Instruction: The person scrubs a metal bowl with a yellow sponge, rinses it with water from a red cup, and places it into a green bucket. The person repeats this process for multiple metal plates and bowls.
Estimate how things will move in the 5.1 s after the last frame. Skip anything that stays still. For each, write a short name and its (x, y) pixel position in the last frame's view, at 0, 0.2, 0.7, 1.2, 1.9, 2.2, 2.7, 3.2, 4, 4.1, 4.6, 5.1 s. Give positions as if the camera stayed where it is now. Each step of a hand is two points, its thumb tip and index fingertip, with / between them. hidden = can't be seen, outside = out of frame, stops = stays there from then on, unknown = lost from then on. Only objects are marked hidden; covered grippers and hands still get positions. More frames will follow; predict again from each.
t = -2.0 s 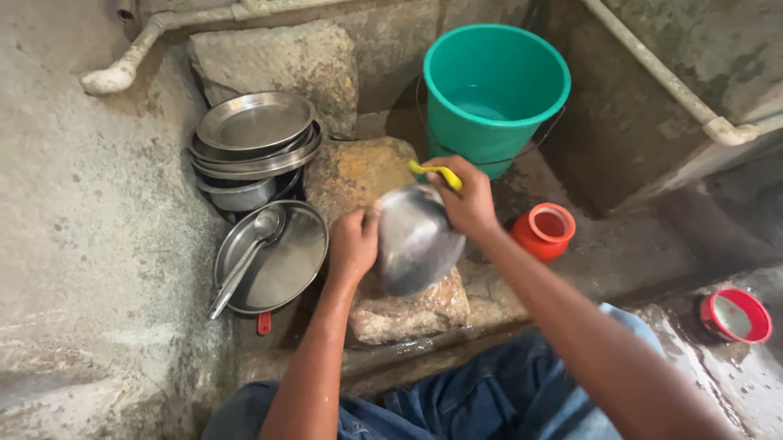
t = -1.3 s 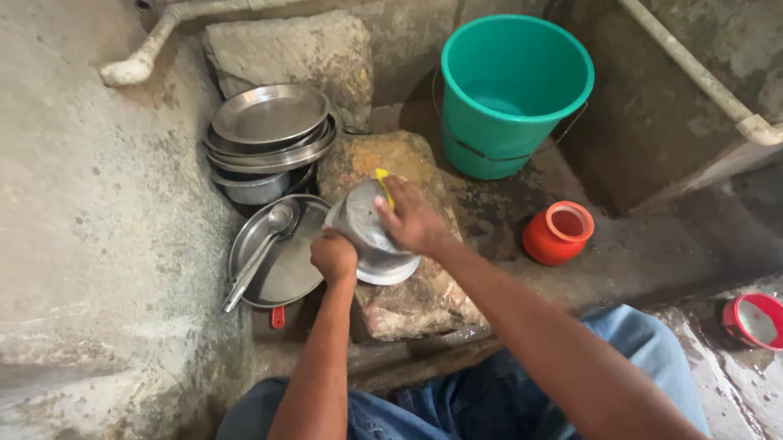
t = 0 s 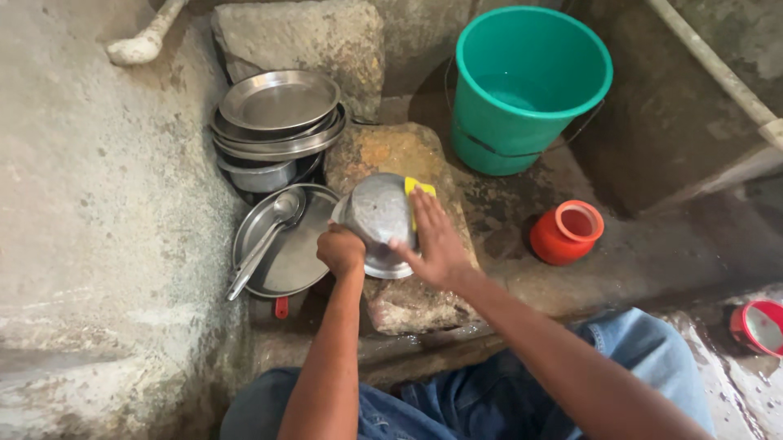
aluminium bowl with flared rim: (380, 224) (383, 226) (384, 229) (376, 231) (382, 226) (383, 238) (377, 229) (379, 227) (383, 236) (382, 236) (368, 240) (362, 234)
yellow sponge: (420, 196) (395, 215) (384, 181) (424, 202) stops
red plastic pot-shaped cup: (566, 232) (566, 232) (566, 232) (566, 232) (588, 103) (516, 103) (529, 135) (521, 129) (510, 111) (494, 162) (438, 282) (457, 281)
left hand: (328, 222)/(341, 238) (328, 223)/(342, 240) (330, 225)/(343, 239) (322, 223)/(331, 239) (332, 215)/(344, 217) (334, 202)/(331, 218) (343, 188)/(330, 208) (345, 187)/(335, 210) (358, 198)/(346, 193) (356, 199)/(346, 192) (422, 230)/(416, 207) (414, 259)/(394, 201)
right hand: (391, 243)/(415, 192) (366, 284)/(385, 213) (376, 191)/(390, 169) (479, 182)/(493, 172) (617, 88)/(649, 80) (506, 96)/(518, 84) (489, 141)/(487, 139) (490, 140)/(483, 133) (517, 101)/(529, 81) (505, 148)/(516, 126) (449, 261)/(458, 230) (461, 250)/(458, 218)

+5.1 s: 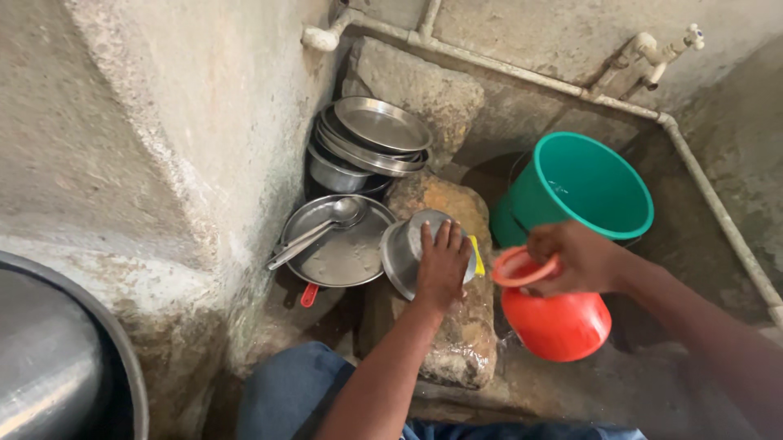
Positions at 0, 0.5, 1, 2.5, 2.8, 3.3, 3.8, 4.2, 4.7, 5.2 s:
aluminium bowl with flared rim: (425, 254) (426, 252) (452, 236) (466, 247) (471, 252) (463, 252) (457, 261) (450, 261) (462, 251) (476, 261)
red plastic pot-shaped cup: (553, 309) (558, 326) (549, 307) (592, 306) (600, 296) (544, 298) (532, 340) (539, 346) stops
left hand: (461, 295)/(465, 238) (464, 291)/(446, 215) (484, 255)/(443, 189) (417, 218)/(459, 237) (420, 219)/(461, 237) (410, 222)/(446, 240) (412, 228)/(439, 245) (411, 223)/(428, 253) (451, 217)/(439, 200) (476, 213)/(473, 212)
right hand: (533, 295)/(537, 268) (558, 327)/(573, 299) (536, 293)/(547, 266) (550, 281)/(575, 264) (534, 266)/(538, 243) (567, 294)/(568, 279) (545, 301)/(547, 301) (466, 294)/(448, 284) (445, 277)/(445, 301) (470, 287)/(467, 256)

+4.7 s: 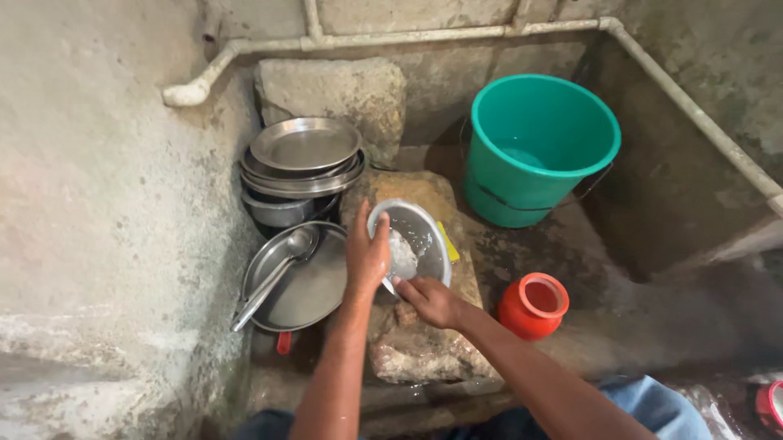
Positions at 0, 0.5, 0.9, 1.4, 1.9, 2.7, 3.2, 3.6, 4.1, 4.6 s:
aluminium bowl with flared rim: (407, 248) (422, 254) (434, 251) (440, 254) (439, 240) (439, 250) (443, 253) (443, 254) (435, 253) (409, 251)
left hand: (382, 218)/(369, 203) (404, 206)/(405, 205) (424, 199)/(426, 206) (431, 214)/(430, 210) (424, 208)/(422, 206) (427, 207)/(429, 205) (426, 214)/(431, 207) (440, 218)/(441, 209) (418, 216)/(420, 211) (369, 221)/(376, 211)
right hand: (398, 281)/(411, 302) (435, 277)/(425, 246) (448, 263)/(426, 232) (427, 292)/(419, 275) (415, 264)/(395, 277) (405, 246)/(398, 248) (438, 292)/(424, 279) (450, 275)/(439, 238) (417, 290)/(410, 297) (423, 278)/(421, 252)

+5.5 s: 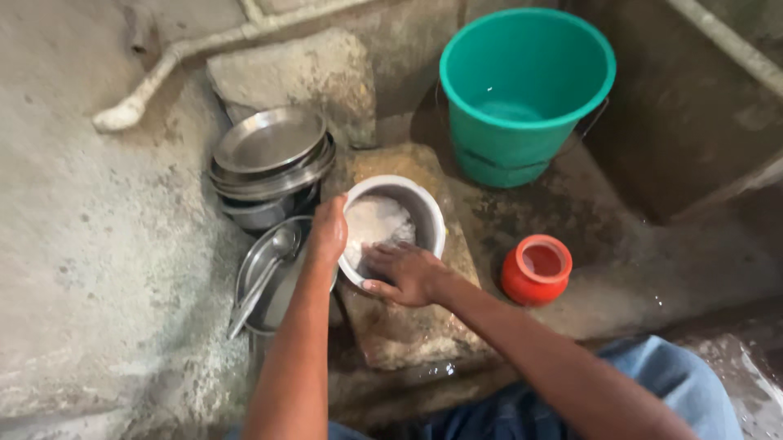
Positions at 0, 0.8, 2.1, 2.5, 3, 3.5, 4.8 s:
aluminium bowl with flared rim: (389, 233) (388, 236) (385, 259) (392, 264) (389, 273) (391, 273) (375, 274)
left hand: (341, 208)/(345, 196) (343, 200)/(350, 203) (383, 190)/(389, 205) (370, 219)/(388, 211) (362, 221)/(383, 222) (371, 216)/(389, 219) (359, 231)/(367, 218)
right hand: (371, 290)/(367, 255) (367, 311)/(363, 258) (390, 288)/(373, 245) (363, 305)/(359, 314) (465, 206)/(397, 203) (403, 312)/(392, 294) (372, 286)/(354, 294)

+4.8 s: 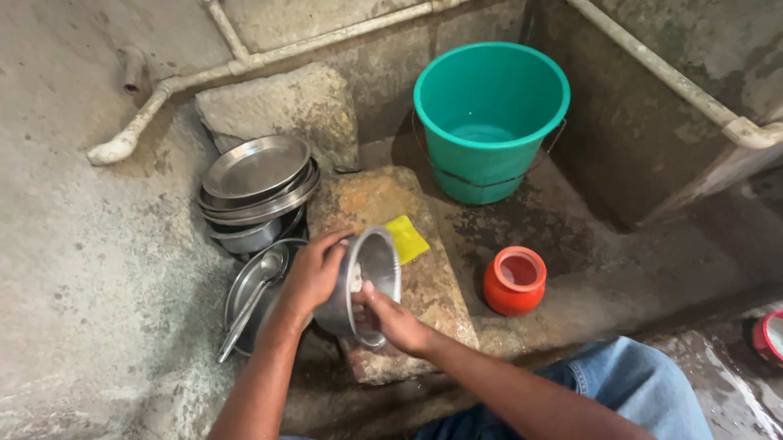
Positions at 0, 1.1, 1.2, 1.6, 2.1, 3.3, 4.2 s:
aluminium bowl with flared rim: (361, 285) (366, 272) (359, 271) (390, 255) (444, 156) (471, 159) (489, 78)
left hand: (344, 244)/(351, 232) (344, 217)/(346, 226) (335, 206)/(344, 217) (366, 258)/(338, 241) (397, 256)/(358, 226) unknown
right hand: (358, 296)/(342, 305) (360, 311)/(354, 306) (360, 301)/(354, 295) (440, 254)/(417, 254) (507, 155)/(477, 149) (469, 170)/(479, 170) (540, 74)/(520, 72)

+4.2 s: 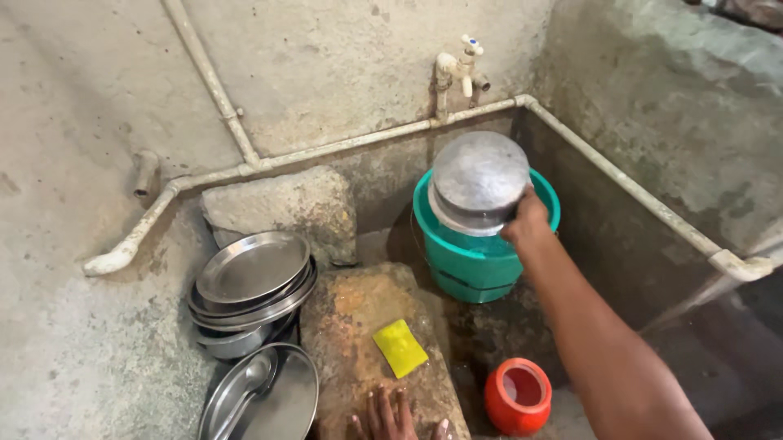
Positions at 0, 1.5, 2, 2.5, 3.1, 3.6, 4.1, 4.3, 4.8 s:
aluminium bowl with flared rim: (478, 182) (469, 242) (469, 246) (464, 232) (449, 195) (389, 313) (368, 317) (388, 312) (363, 360)
right hand: (526, 182)/(507, 178) (469, 281)/(469, 277) (472, 279)/(472, 273) (465, 220)/(468, 222) (497, 178)/(476, 178) (445, 281)/(417, 285) (413, 283)/(400, 290) (441, 314)/(424, 292) (401, 340)/(396, 331)

